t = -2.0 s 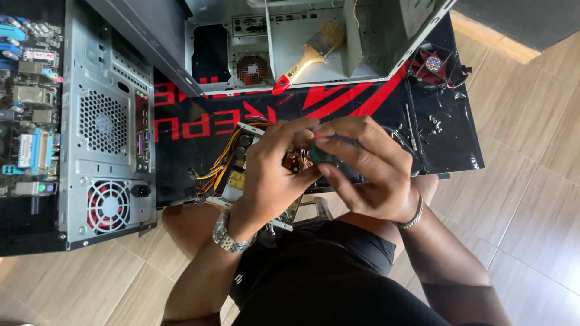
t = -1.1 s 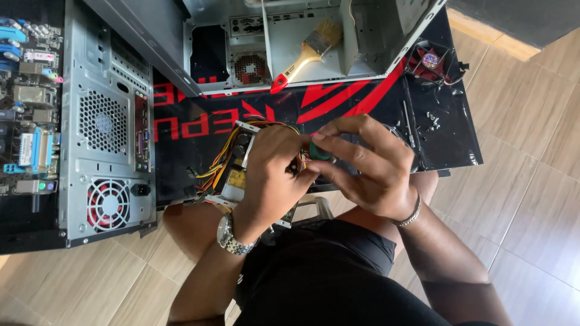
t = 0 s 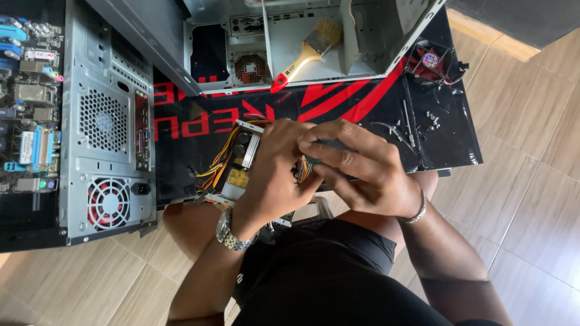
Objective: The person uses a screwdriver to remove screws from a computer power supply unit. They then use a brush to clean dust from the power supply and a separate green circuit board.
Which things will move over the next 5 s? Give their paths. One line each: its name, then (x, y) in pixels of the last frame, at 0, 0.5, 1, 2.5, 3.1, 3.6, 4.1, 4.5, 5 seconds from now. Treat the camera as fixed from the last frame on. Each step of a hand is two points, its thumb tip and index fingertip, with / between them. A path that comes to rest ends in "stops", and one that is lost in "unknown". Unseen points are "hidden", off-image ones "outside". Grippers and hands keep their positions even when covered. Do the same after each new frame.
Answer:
green-handled screwdriver: (314, 156) (317, 147) (317, 141) (262, 157) (264, 155) (262, 157) (305, 188) (359, 217) (337, 185)
left hand: (322, 161)/(323, 142) (331, 155)/(316, 144) (327, 155)/(319, 144) (292, 171)/(280, 164) (293, 169)/(281, 163) (292, 171)/(281, 166) (314, 185)/(309, 168) (371, 219)/(367, 210) (304, 196)/(304, 191)
right hand: (317, 167)/(307, 146) (314, 162)/(324, 131) (338, 140)/(322, 132) (312, 158)/(308, 157) (309, 160)/(306, 155) (312, 160)/(311, 153) (367, 141)/(365, 138) (382, 207)/(372, 229) (342, 195)/(336, 175)

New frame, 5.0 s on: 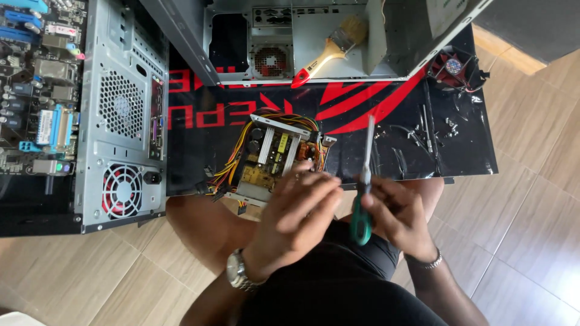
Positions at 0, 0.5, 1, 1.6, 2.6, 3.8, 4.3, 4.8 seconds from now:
green-handled screwdriver: (364, 188) (337, 137) (322, 124) stops
green circuit board with colored wires: (281, 161) (277, 163) (274, 162) (268, 160) (256, 166) (263, 161) (258, 169) (254, 164)
grey metal power supply casing: (277, 167) (276, 170) (272, 168) (267, 165) (251, 166) (261, 159) (256, 167) (254, 152)
left hand: (335, 199)/(337, 194) (320, 227)/(254, 181) (293, 214)/(246, 174) (267, 213)/(228, 182) (265, 203)/(248, 188) (274, 178)/(252, 164) (267, 213)/(252, 226) (266, 190)/(246, 164)
right hand: (364, 199)/(358, 178) (344, 145)/(353, 138) (298, 173)/(289, 169) (300, 174)/(289, 167) (296, 144)/(276, 129) (290, 131)/(287, 119) (275, 140)/(259, 90) (289, 156)/(267, 158)

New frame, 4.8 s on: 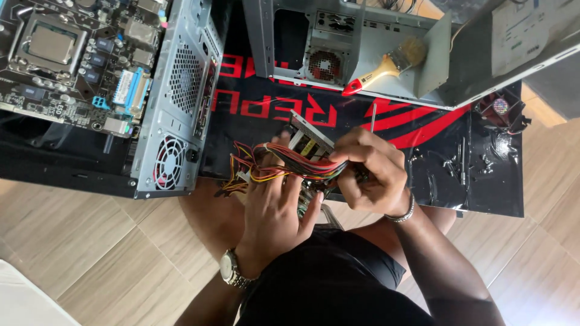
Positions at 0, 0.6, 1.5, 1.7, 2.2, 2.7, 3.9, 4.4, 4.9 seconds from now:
green circuit board with colored wires: (301, 161) (329, 159) (333, 165) (336, 171) (324, 172) (298, 138) (310, 156) (311, 169) (301, 177)
grey metal power supply casing: (304, 149) (341, 151) (333, 162) (331, 167) (332, 178) (323, 166) (324, 134) (335, 165) (335, 165)
left hand: (319, 189)/(304, 160) (322, 177)/(318, 143) (328, 180)/(336, 133) (339, 205)/(344, 137) (247, 122)/(263, 126) (164, 27)/(169, 21) (245, 141)/(252, 127) (302, 254)/(275, 143) (297, 246)/(248, 122)
right hand: (349, 161)/(331, 159) (310, 221)/(295, 206) (342, 207)/(321, 141) (331, 206)/(324, 147) (330, 206)/(327, 128) (350, 170)/(338, 118) (315, 185)/(328, 159) (321, 199)/(335, 178) (292, 243)/(294, 201)

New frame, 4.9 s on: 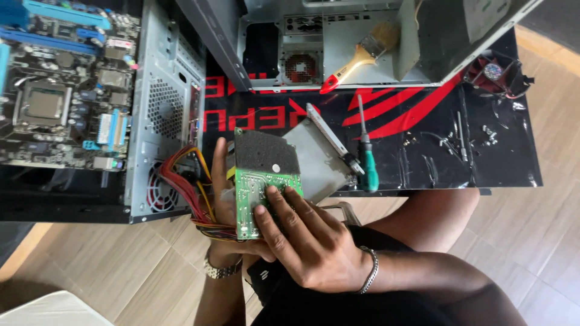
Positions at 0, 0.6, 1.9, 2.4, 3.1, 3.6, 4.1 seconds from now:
wooden paintbrush with red tip: (361, 57) (361, 57) (372, 144) (303, 196) (308, 155) (315, 162) (319, 163)
green circuit board with colored wires: (267, 184) (258, 185) (238, 173) (228, 176) (228, 173) (248, 172) (250, 169)
left hand: (271, 249)/(219, 140) (270, 233)/(205, 156) (266, 216)/(207, 137) (255, 223)/(202, 143) (254, 224)/(209, 144) (263, 232)/(223, 152) (258, 231)/(227, 153)
right hand: (262, 247)/(258, 208) (363, 203)/(365, 206) (365, 150)/(368, 136) (303, 207)/(292, 205) (318, 176)/(314, 179) (315, 178)/(306, 177) (320, 180)/(320, 180)

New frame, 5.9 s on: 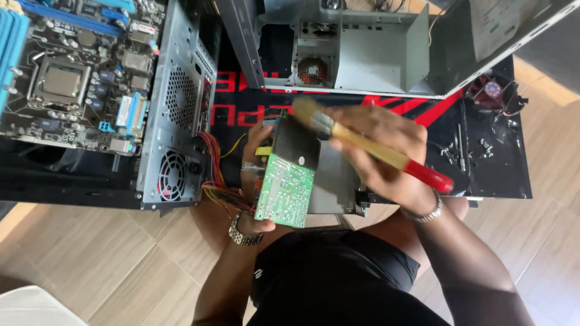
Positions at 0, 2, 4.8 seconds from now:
wooden paintbrush with red tip: (367, 145) (344, 240) (359, 235)
left hand: (266, 215)/(269, 133) (259, 192)/(269, 137) (270, 162)/(257, 129)
right hand: (370, 150)/(337, 153) (307, 249)/(297, 235) (295, 210)/(286, 198)

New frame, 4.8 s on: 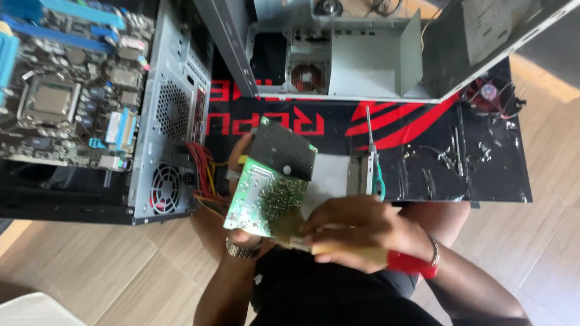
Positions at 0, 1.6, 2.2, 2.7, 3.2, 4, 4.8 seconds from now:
wooden paintbrush with red tip: (349, 249) (362, 185) (366, 223) (380, 176) (349, 251) (394, 152) (412, 254)
green circuit board with colored wires: (272, 178) (260, 190) hidden hidden (284, 187) (270, 219) (269, 204)
left hand: (262, 175)/(249, 142) (226, 177)/(268, 135) unknown
right hand: (285, 224)/(276, 213) (349, 194)/(332, 174) (367, 198)/(359, 177) (382, 187)/(365, 162) (367, 261)/(342, 225) (372, 172)/(379, 153) (380, 263)/(365, 239)

